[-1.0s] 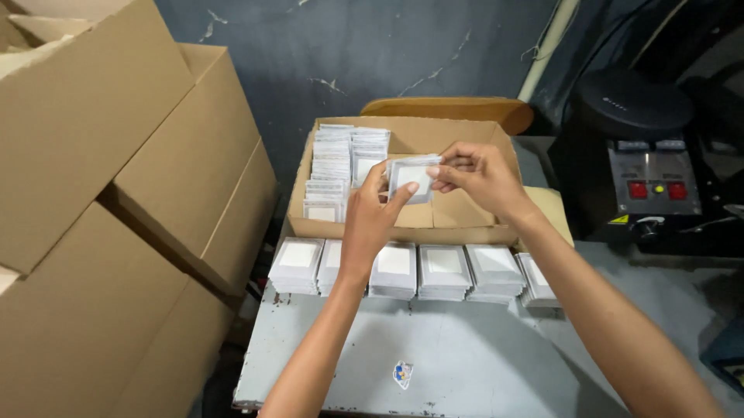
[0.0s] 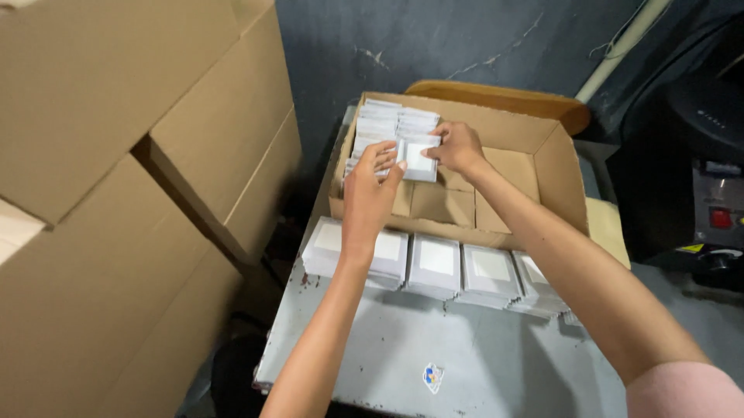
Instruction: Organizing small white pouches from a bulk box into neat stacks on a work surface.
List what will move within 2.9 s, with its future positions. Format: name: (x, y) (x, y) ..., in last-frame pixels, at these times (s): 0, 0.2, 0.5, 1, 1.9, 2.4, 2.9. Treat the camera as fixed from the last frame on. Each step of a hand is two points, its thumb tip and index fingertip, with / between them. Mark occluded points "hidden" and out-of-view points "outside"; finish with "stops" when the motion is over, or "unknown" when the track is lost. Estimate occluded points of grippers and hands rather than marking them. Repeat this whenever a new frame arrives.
small bunch of white pouches: (418, 159) (418, 163) (450, 139) (515, 249) (536, 258) (544, 230) (541, 235)
left hand: (404, 165)/(394, 146) (403, 165)/(394, 144) (406, 162)/(398, 145) (512, 222)/(504, 229) (521, 225)/(524, 239) (539, 246)/(521, 228) (526, 238)/(516, 249)
right hand: (430, 152)/(432, 135) (427, 153)/(438, 130) (453, 130)/(459, 121) (512, 229)/(516, 220) (540, 238)/(535, 256) (533, 245)/(545, 230) (524, 256)/(533, 220)

